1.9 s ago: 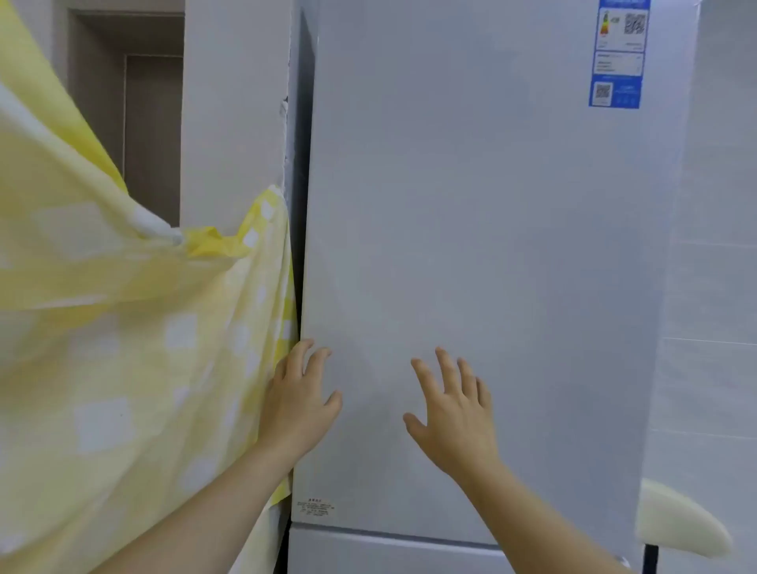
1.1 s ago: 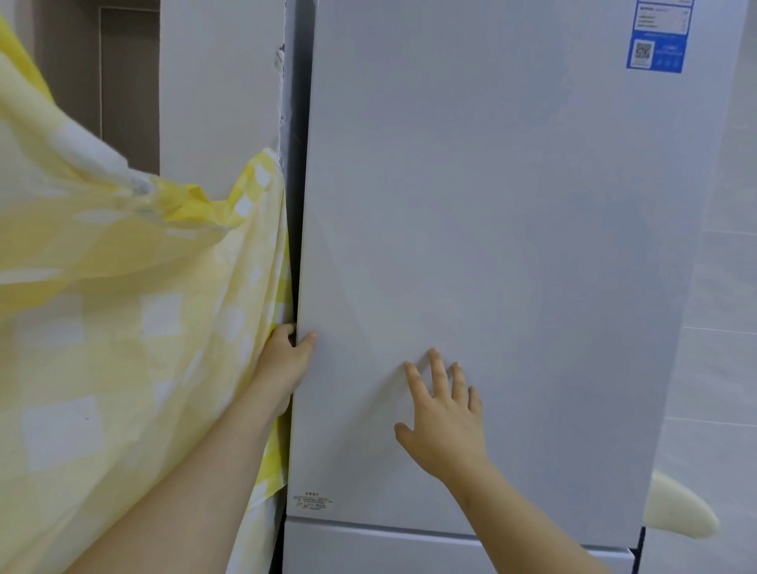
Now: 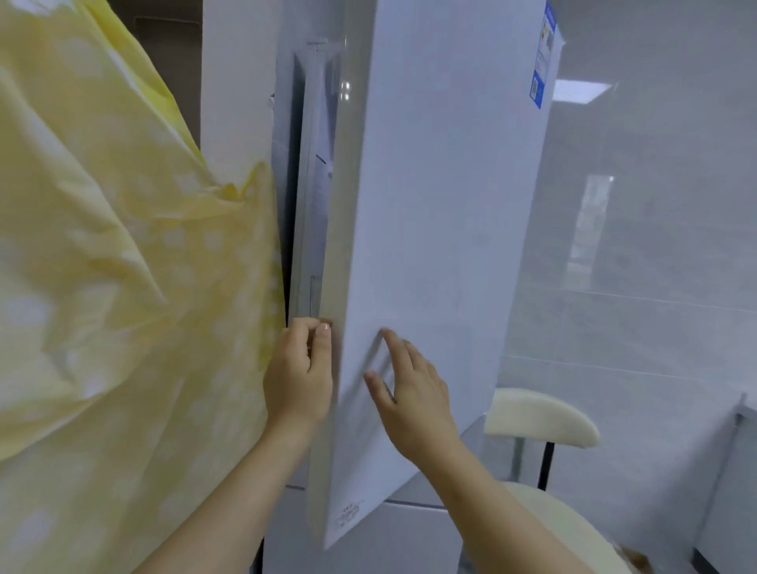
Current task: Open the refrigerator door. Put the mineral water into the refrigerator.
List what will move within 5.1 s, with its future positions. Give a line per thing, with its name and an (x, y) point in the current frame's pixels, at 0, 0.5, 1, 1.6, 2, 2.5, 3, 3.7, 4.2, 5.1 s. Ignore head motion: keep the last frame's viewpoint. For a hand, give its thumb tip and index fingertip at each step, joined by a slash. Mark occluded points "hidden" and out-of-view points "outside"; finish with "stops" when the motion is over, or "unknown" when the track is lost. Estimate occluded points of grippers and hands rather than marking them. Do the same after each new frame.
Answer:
white refrigerator door: (432, 225) (647, 263) (731, 260) (686, 252) (673, 238) (646, 261) (646, 261) hidden hidden hidden
left hand: (323, 323)/(330, 334) (577, 395)/(595, 403) (603, 342)/(627, 325) (670, 370)/(708, 345) (694, 390)/(734, 349) outside unknown
right hand: (366, 364)/(383, 320) (614, 408)/(629, 404) (723, 408)/(712, 357) outside outside outside unknown

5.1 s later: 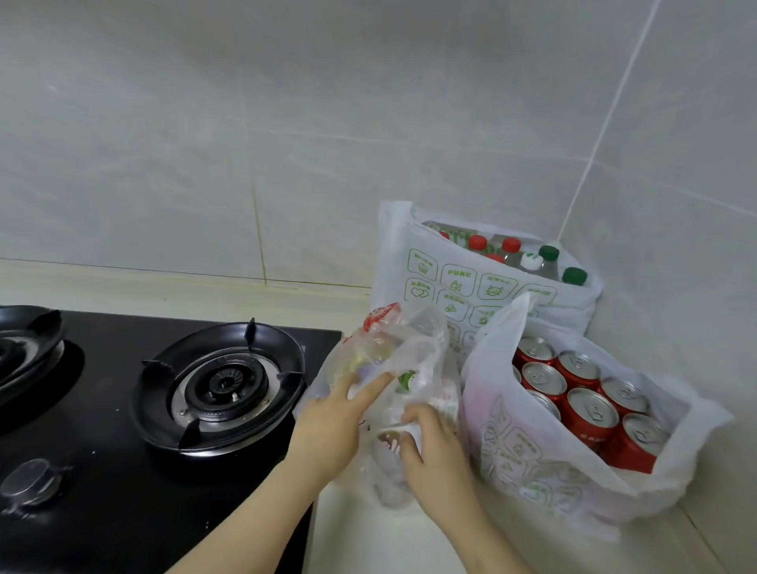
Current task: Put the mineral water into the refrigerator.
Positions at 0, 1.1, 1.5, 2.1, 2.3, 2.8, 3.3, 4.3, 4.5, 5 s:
white shopping bag with green print: (479, 290) (479, 290) (479, 290) (473, 301) (472, 306) (471, 313) (476, 295) (481, 283) (476, 282) (497, 265)
clear plastic bag of groceries: (384, 391) (387, 421) (386, 404) stops
left hand: (347, 407)/(390, 364) (426, 379)/(428, 361) (452, 267)/(459, 231) (416, 286)/(396, 250) (420, 278)/(379, 252) (417, 298)/(382, 277) (432, 239)/(416, 222) (429, 213)/(416, 209) (410, 225)/(403, 236) (407, 223)/(403, 224)
right hand: (402, 434)/(396, 420) (448, 380)/(440, 354) (488, 271)/(495, 235) (529, 316)/(541, 304) (522, 316)/(535, 301) (507, 318)/(513, 324) (527, 253)/(524, 245) (508, 222)/(508, 227) (459, 237)/(459, 237) (442, 230)/(439, 235)

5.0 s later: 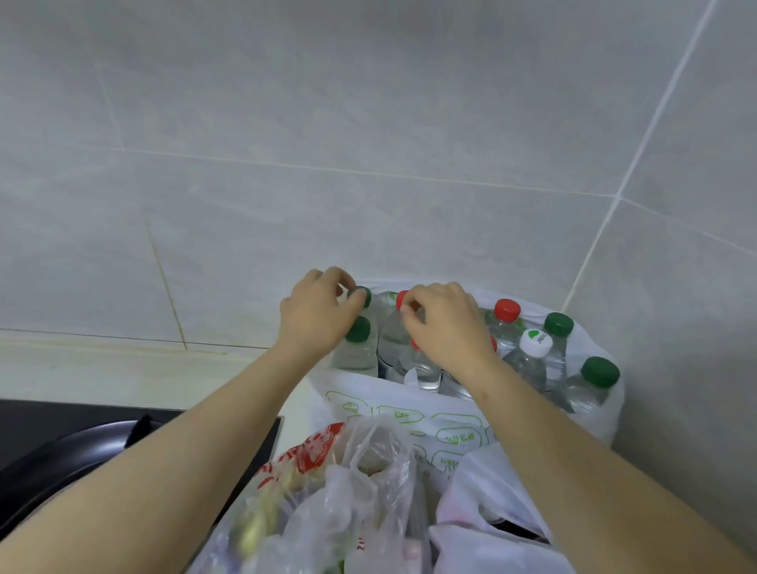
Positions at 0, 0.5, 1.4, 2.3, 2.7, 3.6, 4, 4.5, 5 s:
green-capped water bottle: (356, 355) (359, 373) (353, 395) (331, 414) outside hidden hidden hidden hidden
red-capped water bottle: (420, 367) (406, 380) (411, 402) (443, 393) (464, 511) hidden hidden hidden hidden
left hand: (357, 286)/(353, 286) (374, 351)/(364, 327) (380, 387)/(375, 370) (361, 377)/(339, 318) (246, 535)/(163, 473) unknown
right hand: (407, 298)/(405, 301) (398, 348)/(404, 344) (393, 386)/(401, 379) (439, 370)/(455, 354) (466, 527)/(546, 539) unknown

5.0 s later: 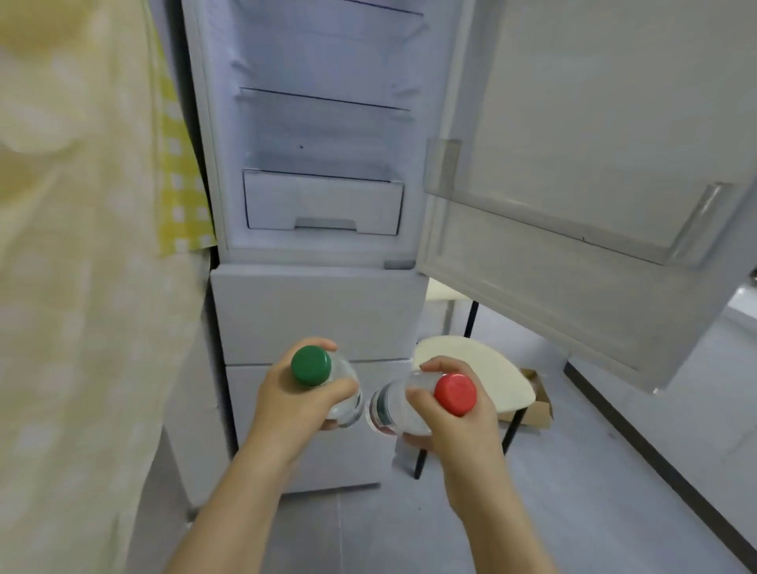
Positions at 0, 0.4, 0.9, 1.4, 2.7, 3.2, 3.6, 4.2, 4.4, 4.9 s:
green-capped water bottle: (334, 388) (269, 221) (263, 105) (297, 55) outside outside outside outside outside outside
red-capped water bottle: (410, 404) (350, 256) (340, 150) (350, 89) outside outside outside outside outside outside
left hand: (354, 384)/(344, 348) (293, 226)/(279, 202) (280, 121)/(264, 93) (306, 69)/(285, 40) outside outside outside outside outside outside
right hand: (407, 395)/(415, 372) (336, 233)/(342, 213) (325, 130)/(339, 112) (347, 79)/(360, 64) outside outside outside outside outside outside

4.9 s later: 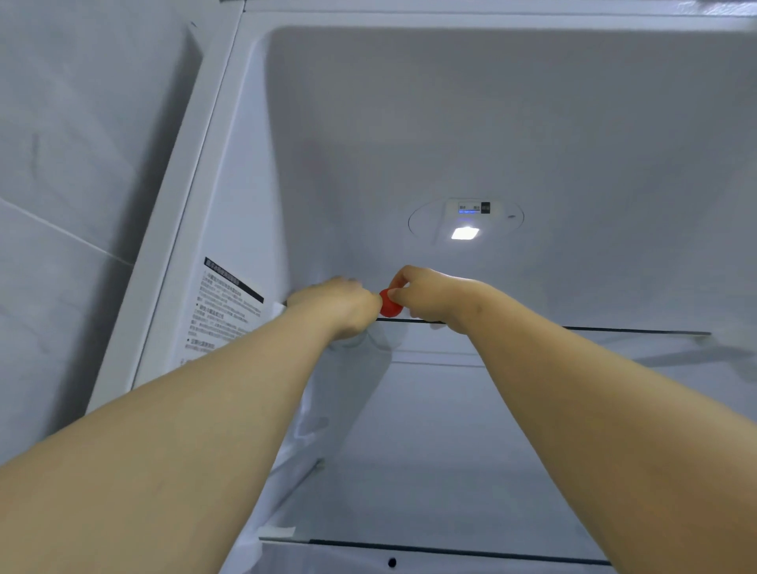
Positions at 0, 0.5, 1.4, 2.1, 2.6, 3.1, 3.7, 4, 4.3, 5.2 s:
green-capped water bottle: (347, 331) (345, 333) hidden (375, 358) hidden hidden hidden hidden hidden hidden
left hand: (371, 299)/(354, 317) (348, 306)/(350, 316) (355, 305)/(348, 284) outside outside unknown
right hand: (388, 292)/(388, 292) (387, 312)/(393, 308) (398, 319)/(402, 293) outside outside unknown

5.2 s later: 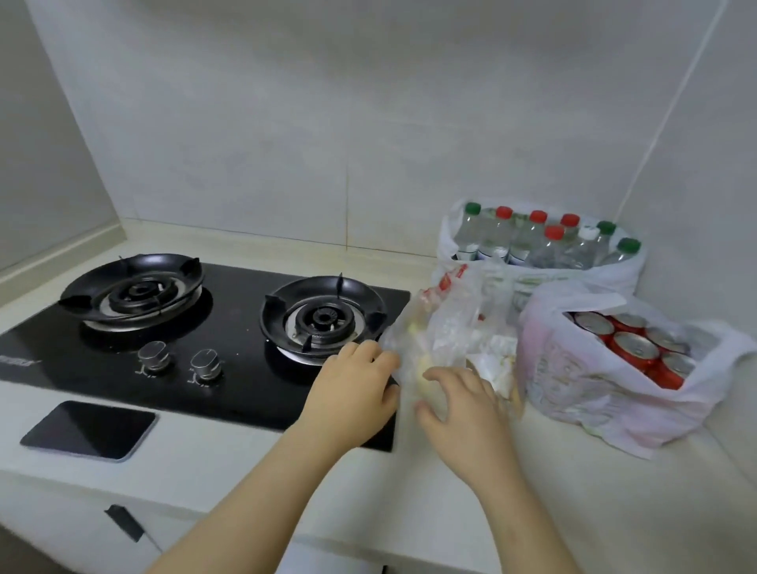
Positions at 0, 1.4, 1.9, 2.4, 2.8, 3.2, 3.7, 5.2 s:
red-capped water bottle: (548, 252) (572, 242) (565, 246) (543, 242) (528, 243) (525, 245) (522, 248) (555, 201)
white-capped water bottle: (580, 251) (580, 251) (580, 251) (580, 251) (573, 262) (561, 261) (546, 270) (599, 225)
left hand: (394, 378)/(397, 359) (556, 244)/(552, 226) (576, 250)/(555, 245) (537, 243)/(533, 234) (525, 243)/(516, 240) (522, 247)/(516, 247) (523, 256)/(516, 254) (530, 215)/(512, 191)
right hand: (418, 393)/(421, 360) (582, 258)/(576, 246) (591, 262)/(584, 250) (590, 247)/(582, 236) (585, 232)/(584, 216) (559, 241)/(556, 223) (527, 258)/(533, 249) (595, 214)/(618, 200)

